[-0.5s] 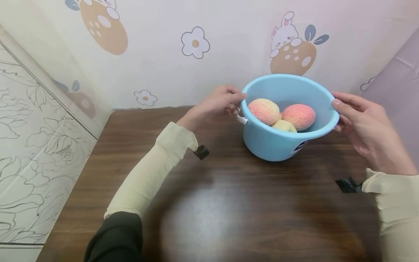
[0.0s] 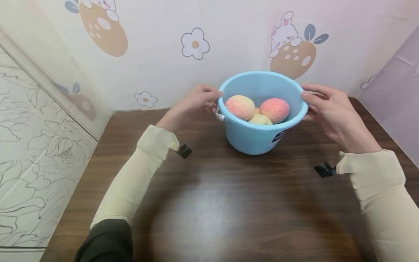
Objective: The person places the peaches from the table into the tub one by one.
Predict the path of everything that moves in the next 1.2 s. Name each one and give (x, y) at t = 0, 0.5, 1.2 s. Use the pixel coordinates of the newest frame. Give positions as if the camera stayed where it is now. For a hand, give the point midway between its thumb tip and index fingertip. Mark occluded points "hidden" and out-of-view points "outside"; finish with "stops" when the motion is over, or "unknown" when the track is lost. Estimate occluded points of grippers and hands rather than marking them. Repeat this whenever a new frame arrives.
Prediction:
light blue plastic tub: (260, 114) (241, 108) (228, 102)
left hand: (229, 96) (212, 93) (200, 85)
right hand: (307, 89) (284, 83) (268, 76)

